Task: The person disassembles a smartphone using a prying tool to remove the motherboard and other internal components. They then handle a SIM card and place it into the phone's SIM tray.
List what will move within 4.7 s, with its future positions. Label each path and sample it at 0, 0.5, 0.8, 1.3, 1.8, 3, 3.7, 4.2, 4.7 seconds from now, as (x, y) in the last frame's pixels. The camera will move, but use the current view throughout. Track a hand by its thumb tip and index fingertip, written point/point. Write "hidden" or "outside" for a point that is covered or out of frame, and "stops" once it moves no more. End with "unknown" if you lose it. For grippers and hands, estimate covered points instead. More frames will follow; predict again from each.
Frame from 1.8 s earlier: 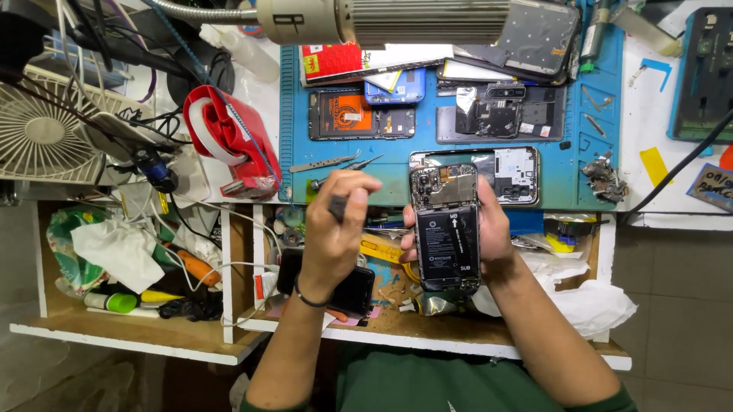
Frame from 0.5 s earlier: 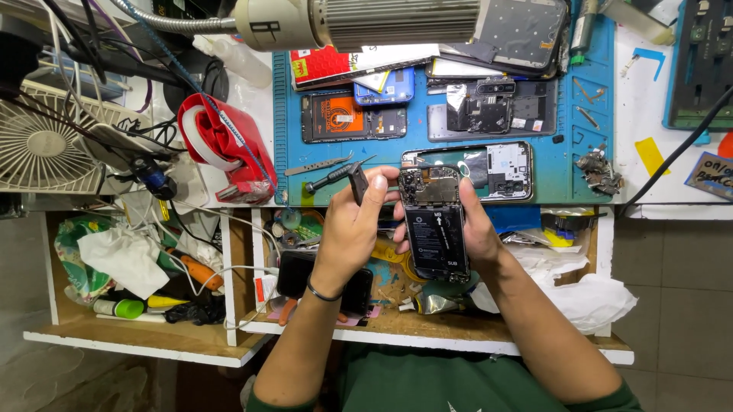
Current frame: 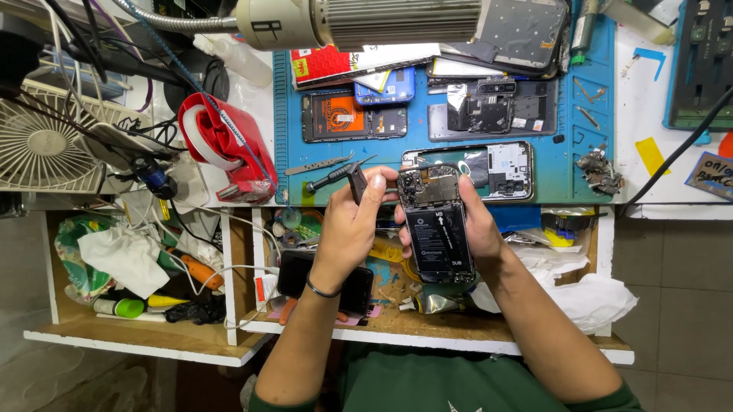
opened smartphone chassis with black battery: (436, 224) (437, 226) (437, 226) (438, 227) (442, 227) (452, 234) (446, 230) (441, 223) (440, 221)
black prying tool: (357, 184) (355, 185) (356, 186) (355, 188) (361, 203) (383, 233) (361, 212) (360, 221) (362, 221)
phone motherboard with metal shields: (433, 185) (432, 186) (432, 185) (433, 186) (438, 187) (450, 197) (443, 194) (444, 187) (445, 187)
left hand: (383, 178)/(399, 175) (382, 180)/(400, 178) (382, 182)/(401, 180) (381, 183)/(400, 178) (389, 196)/(408, 182) (408, 223)/(419, 192) (397, 206)/(417, 184) (386, 205)/(406, 189) (390, 209)/(403, 186)
right hand: (466, 175)/(397, 210) (465, 173)/(398, 213) (465, 173)/(397, 218) (463, 171)/(396, 221) (467, 173)/(396, 199) (476, 180)/(410, 186) (474, 181)/(405, 178) (473, 188)/(412, 177) (478, 196)/(422, 173)

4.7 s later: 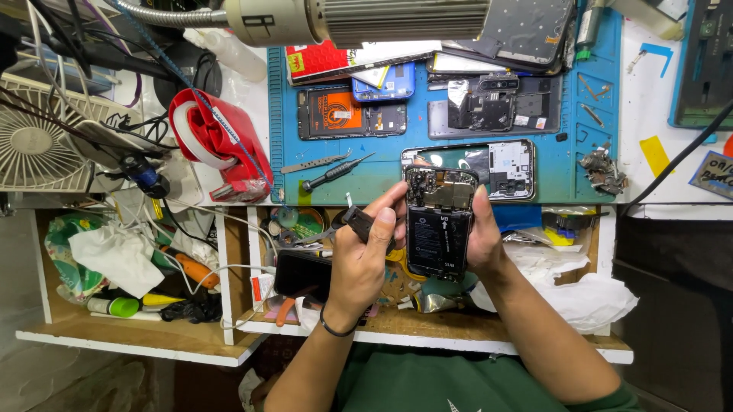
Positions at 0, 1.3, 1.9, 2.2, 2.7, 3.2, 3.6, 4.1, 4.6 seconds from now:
black prying tool: (360, 224) (351, 188) (377, 217) (374, 210) (375, 197) (377, 192) (377, 193) (376, 216) (382, 219)
phone motherboard with metal shields: (444, 189) (436, 187) (436, 188) (435, 189) (430, 189) (429, 189) (428, 188) (433, 184) (436, 181)
left hand: (388, 212)/(402, 188) (380, 182)/(405, 183) (402, 198)/(404, 186) (398, 197)/(402, 188) (402, 191)/(405, 189) (403, 194)/(406, 190) (400, 193)/(402, 190) (396, 206)/(395, 178) (399, 205)/(404, 179)
right hand: (479, 198)/(421, 174) (476, 186)/(401, 205) (468, 197)/(403, 195) (467, 198)/(404, 193) (463, 197)/(404, 194) (463, 193)/(400, 198) (463, 194)/(401, 198) (467, 193)/(401, 191) (461, 189)/(405, 179)

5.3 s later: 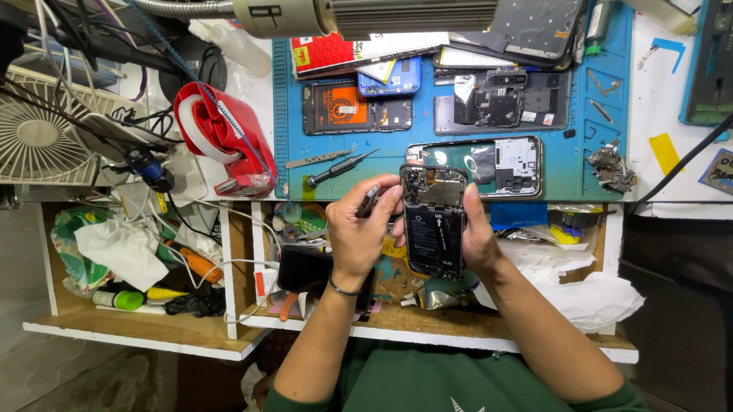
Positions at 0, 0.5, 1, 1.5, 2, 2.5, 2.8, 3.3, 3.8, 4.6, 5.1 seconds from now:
black prying tool: (369, 203) (372, 199) (371, 192) (373, 190) (382, 187) (373, 194) (373, 199) (363, 188) (374, 169) (358, 175) (361, 180)
left hand: (399, 191)/(402, 181) (399, 190)/(402, 181) (401, 183)/(406, 177) (398, 184)/(401, 184) (397, 181)/(400, 185) (399, 183)/(404, 180) (388, 184)/(399, 161) (391, 188)/(416, 173) (381, 179)/(405, 172) (371, 186)/(397, 167) (394, 186)/(398, 175)
right hand: (469, 191)/(403, 194) (465, 189)/(403, 194) (469, 185)/(406, 184) (463, 190)/(407, 185) (468, 191)/(408, 185) (475, 187)/(407, 188) (476, 174)/(397, 210) (478, 173)/(400, 203) (467, 174)/(400, 200) (471, 167)/(394, 209) (470, 172)/(400, 188)

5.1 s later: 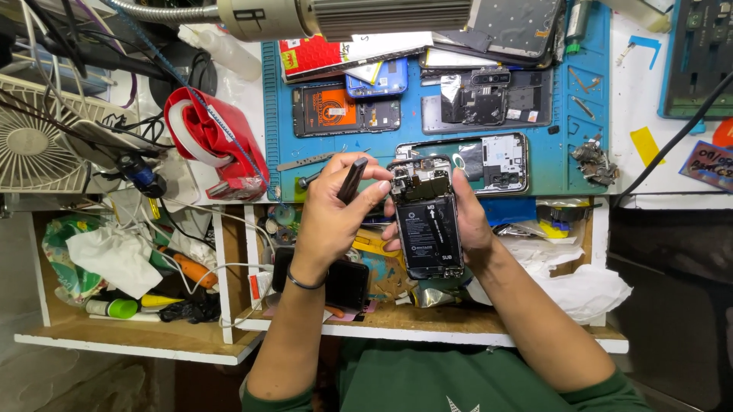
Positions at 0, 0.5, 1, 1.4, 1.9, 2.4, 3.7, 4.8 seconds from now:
opened smartphone chassis with black battery: (427, 220) (429, 220) (429, 219) (430, 218) (441, 205) (458, 195) (454, 205) (452, 211)
black prying tool: (352, 181) (365, 186) (366, 184) (377, 184) (407, 190) (399, 210) (283, 208) (289, 210)
phone motherboard with metal shields: (423, 185) (426, 193) (426, 193) (431, 190) (450, 186) (452, 191) (359, 185) (370, 193)
left hand: (384, 185)/(388, 175) (391, 188)/(393, 193) (394, 183)/(395, 195) (400, 182)/(400, 184) (422, 185)/(414, 184) (417, 197)/(418, 193) (312, 194)/(317, 201) (325, 194)/(328, 200)
right hand: (458, 170)/(390, 188) (457, 172)/(391, 190) (460, 176)/(393, 189) (464, 172)/(393, 178) (488, 169)/(426, 156) (508, 176)/(434, 155) (523, 175)/(423, 179) (524, 167)/(411, 198)

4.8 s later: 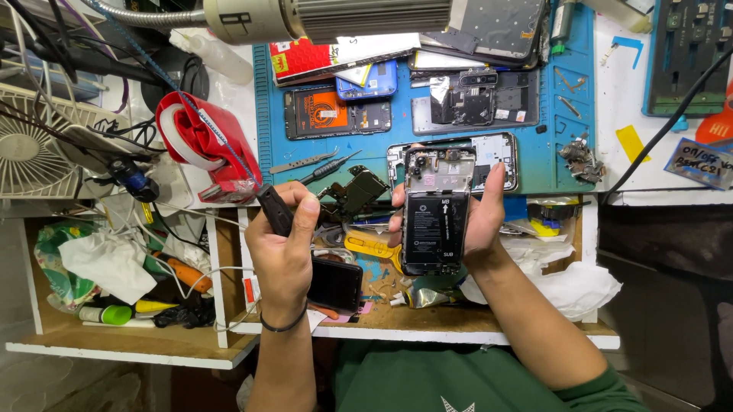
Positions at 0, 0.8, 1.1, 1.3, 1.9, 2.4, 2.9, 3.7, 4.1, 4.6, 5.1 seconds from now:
opened smartphone chassis with black battery: (438, 209) (469, 211) (472, 208) (475, 206) (492, 200) (490, 199) (487, 200) (465, 200) (460, 203) (456, 209) (451, 208)
black prying tool: (276, 211) (302, 190) (300, 189) (300, 190) (370, 278) (325, 195) (344, 197) (341, 228) (398, 292) (384, 292) (355, 263)
phone motherboard with metal shields: (356, 192) (353, 190) (353, 187) (356, 186) (391, 201) (386, 165) (396, 166) (403, 168) stops
left hand: (311, 194)/(315, 200) (323, 187)/(323, 193) (321, 186)/(321, 191) (324, 184)/(324, 190) (366, 227)/(366, 230) (352, 182)/(357, 185) (371, 183)/(375, 185) (365, 212)/(374, 224) (433, 280)/(404, 281) (409, 269)/(395, 281) (372, 254)/(372, 261)
right hand: (507, 165)/(398, 197) (542, 162)/(443, 154) (536, 166)/(445, 141) (543, 163)/(454, 137) (560, 155)/(482, 122) (559, 154)/(481, 122) (564, 151)/(466, 154) (539, 164)/(434, 189) (525, 158)/(425, 190) (523, 164)/(413, 199) (524, 164)/(414, 185)

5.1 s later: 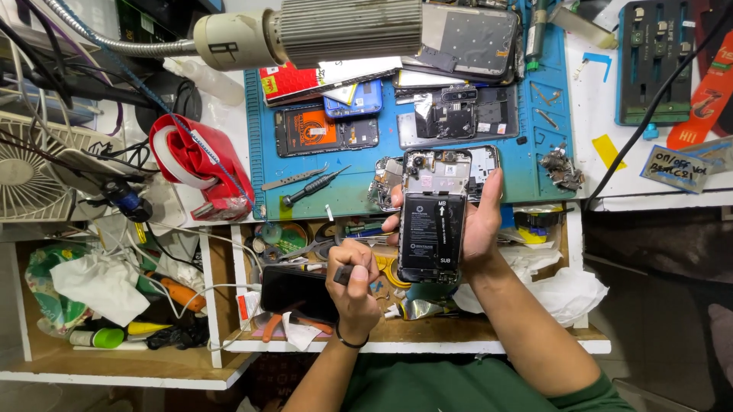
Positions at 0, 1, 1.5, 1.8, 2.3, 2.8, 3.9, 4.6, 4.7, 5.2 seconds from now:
opened smartphone chassis with black battery: (434, 217) (445, 209) (413, 232) (400, 233) (402, 235) (402, 242) (375, 236) (422, 259) stops
small antistatic packet with flex cable: (715, 156) (715, 156) (715, 156) (715, 156) outside (584, 214) (419, 263) (407, 254) (403, 251) (411, 241)
left hand: (360, 265)/(360, 272) (444, 293)/(371, 211) (419, 281)/(348, 217) (406, 285)/(335, 223) (405, 285)/(341, 222) (399, 287)/(337, 235) (372, 284)/(303, 241) (413, 299)/(392, 263) (415, 299)/(402, 262) (417, 297)/(412, 259)
right hand: (502, 173)/(398, 197) (512, 191)/(414, 183) (567, 245)/(507, 186) outside outside (613, 188)/(618, 174) (441, 259)/(439, 233) (430, 247)/(432, 247) (424, 242)/(424, 245) (447, 241)/(456, 239)

